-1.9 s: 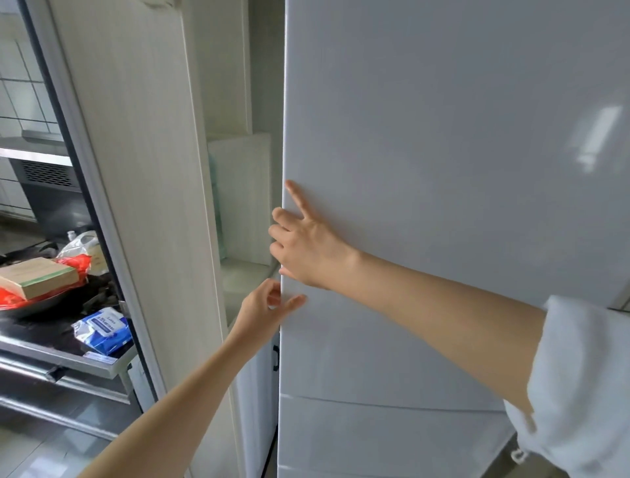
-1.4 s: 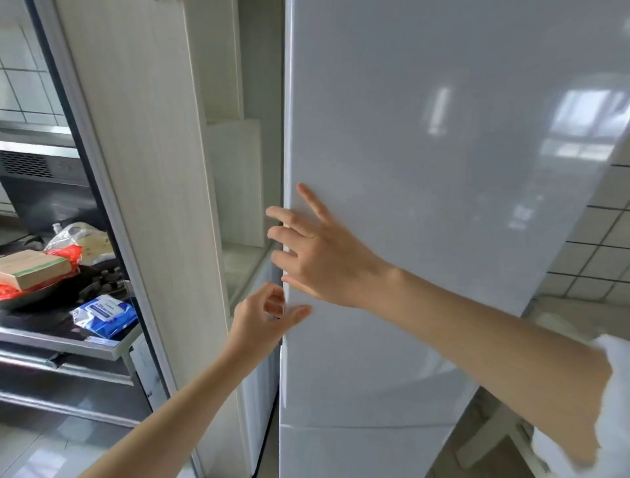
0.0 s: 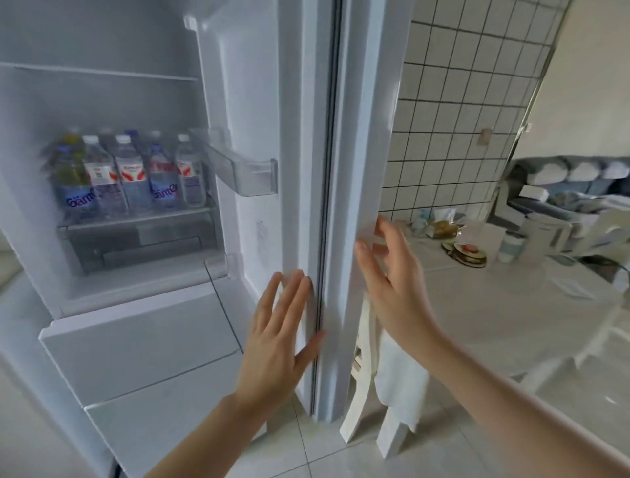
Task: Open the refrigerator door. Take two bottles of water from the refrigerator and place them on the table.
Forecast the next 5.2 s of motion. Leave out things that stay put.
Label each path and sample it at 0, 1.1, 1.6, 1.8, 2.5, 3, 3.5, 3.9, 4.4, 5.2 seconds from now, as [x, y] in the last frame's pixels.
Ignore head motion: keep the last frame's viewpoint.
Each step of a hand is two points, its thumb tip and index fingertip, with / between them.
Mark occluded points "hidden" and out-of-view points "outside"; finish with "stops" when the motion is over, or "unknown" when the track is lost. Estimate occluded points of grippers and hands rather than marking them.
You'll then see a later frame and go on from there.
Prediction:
white upper refrigerator door: [300, 187] [333, 172] [221, 218] stops
blue-capped Ganten water bottle: [76, 185] [76, 185] [76, 185] [76, 185] [76, 185] [74, 179] [73, 182] [69, 185] [82, 179] [234, 458]
white-capped Wahaha water bottle: [103, 177] [103, 177] [103, 177] [103, 177] [103, 177] [99, 171] [102, 174] [102, 177] [123, 178] outside
left hand: [322, 326]/[303, 276] [336, 305]/[323, 266] [149, 289]/[144, 266] [82, 276]/[78, 258] [78, 199]/[71, 193] [84, 187]/[64, 184] [88, 189]/[65, 186] [86, 193]/[62, 190] [102, 193]/[73, 189] outside/[227, 439]
right hand: [355, 242]/[358, 223] [375, 246]/[387, 203] [189, 247]/[194, 221] [134, 236]/[141, 215] [94, 195]/[107, 185] [91, 195]/[115, 172] [97, 197]/[118, 173] [98, 196]/[118, 172] [105, 202]/[131, 180] outside

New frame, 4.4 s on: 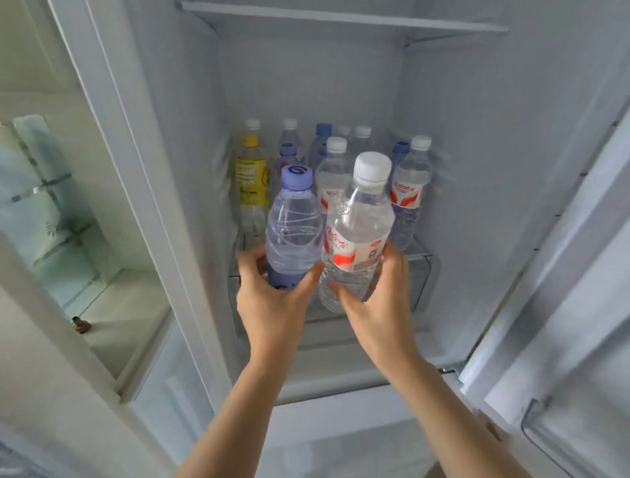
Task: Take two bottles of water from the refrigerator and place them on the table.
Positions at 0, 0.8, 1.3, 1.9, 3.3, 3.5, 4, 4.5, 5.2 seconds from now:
blue-capped Ganten water bottle: [293, 235] hidden hidden hidden outside outside outside outside outside
white-capped Wahaha water bottle: [356, 235] hidden hidden hidden outside outside outside outside outside

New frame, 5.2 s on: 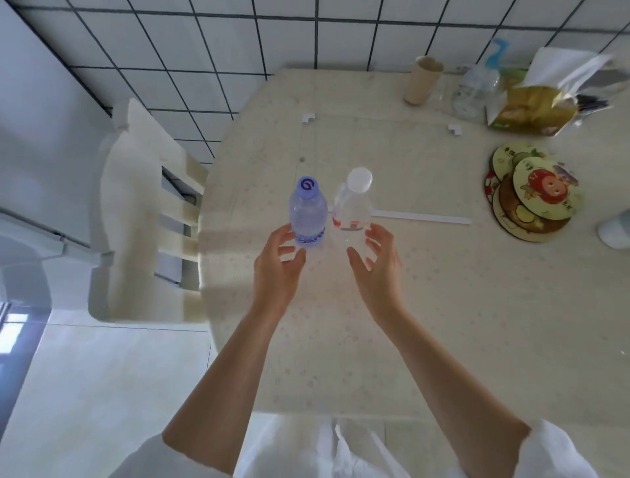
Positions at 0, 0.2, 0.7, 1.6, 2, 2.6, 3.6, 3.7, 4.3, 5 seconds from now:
left hand: [301, 249]/[291, 227] [303, 296]/[300, 277] outside outside outside outside outside outside outside outside
right hand: [350, 251]/[368, 228] [364, 295]/[374, 272] outside outside outside outside outside outside outside outside

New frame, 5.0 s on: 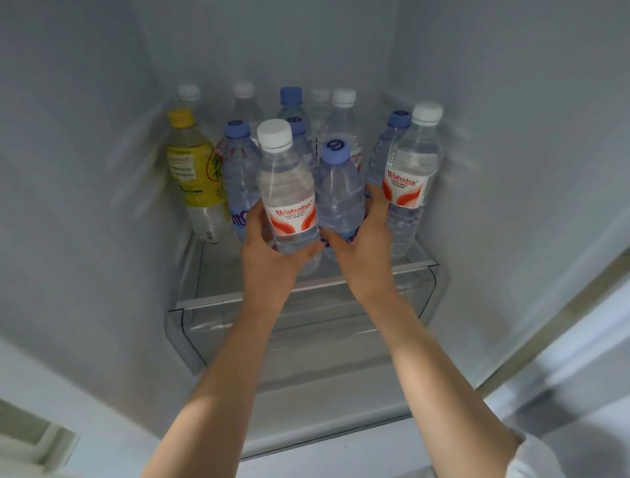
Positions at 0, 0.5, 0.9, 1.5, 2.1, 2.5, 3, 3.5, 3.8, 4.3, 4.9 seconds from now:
white-capped Wahaha water bottle: [289, 200] [296, 224] [315, 376] outside hidden hidden hidden hidden hidden hidden outside
blue-capped Ganten water bottle: [341, 202] [367, 234] [389, 420] outside hidden hidden hidden hidden hidden hidden outside
left hand: [322, 243]/[276, 202] [332, 288]/[283, 225] [344, 456]/[315, 369] outside unknown
right hand: [320, 223]/[362, 185] [330, 268]/[389, 221] [347, 447]/[421, 408] outside unknown

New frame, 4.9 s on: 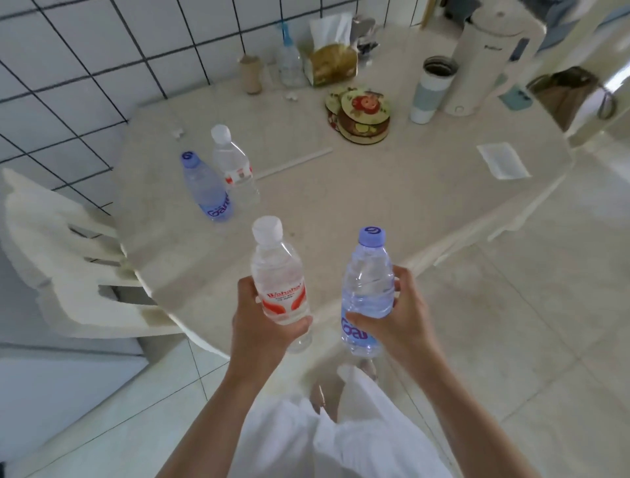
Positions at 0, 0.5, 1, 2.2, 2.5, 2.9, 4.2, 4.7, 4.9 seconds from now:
white-capped Wahaha water bottle: [280, 283] [300, 176] [279, 151] [275, 150] [275, 150] [275, 150] hidden hidden hidden
blue-capped Ganten water bottle: [367, 291] [352, 179] [313, 137] [309, 151] [309, 151] [309, 151] hidden hidden hidden
left hand: [312, 322]/[273, 286] [326, 204]/[295, 178] [297, 164]/[269, 158] [286, 182]/[263, 174] [295, 189]/[278, 176] [332, 274]/[331, 262] outside outside outside
right hand: [346, 317]/[374, 275] [347, 199]/[352, 166] [309, 148]/[318, 139] [313, 164]/[322, 145] [328, 179]/[329, 166] [365, 246]/[355, 234] outside outside outside

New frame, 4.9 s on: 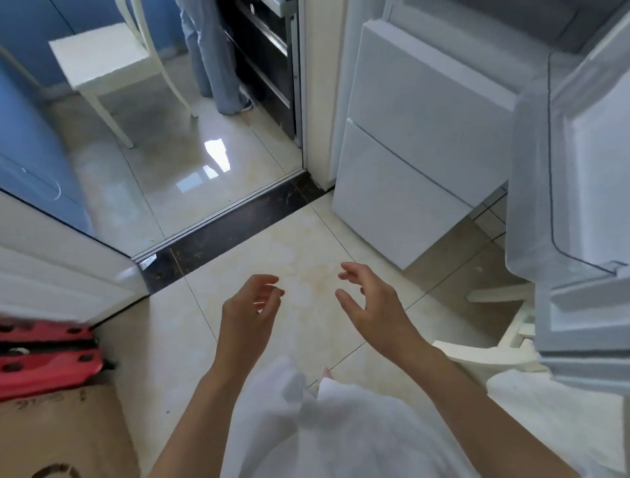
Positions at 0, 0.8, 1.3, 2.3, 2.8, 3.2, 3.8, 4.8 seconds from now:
blue-capped Ganten water bottle: hidden hidden outside outside outside outside outside [410, 29]
white-capped Wahaha water bottle: hidden outside outside outside outside outside outside [393, 120]
left hand: [275, 292]/[278, 282] [327, 62]/[336, 53] outside outside outside outside outside [378, 129]/[416, 104]
right hand: [338, 289]/[341, 263] [384, 92]/[401, 83] outside outside outside outside outside [369, 137]/[389, 171]

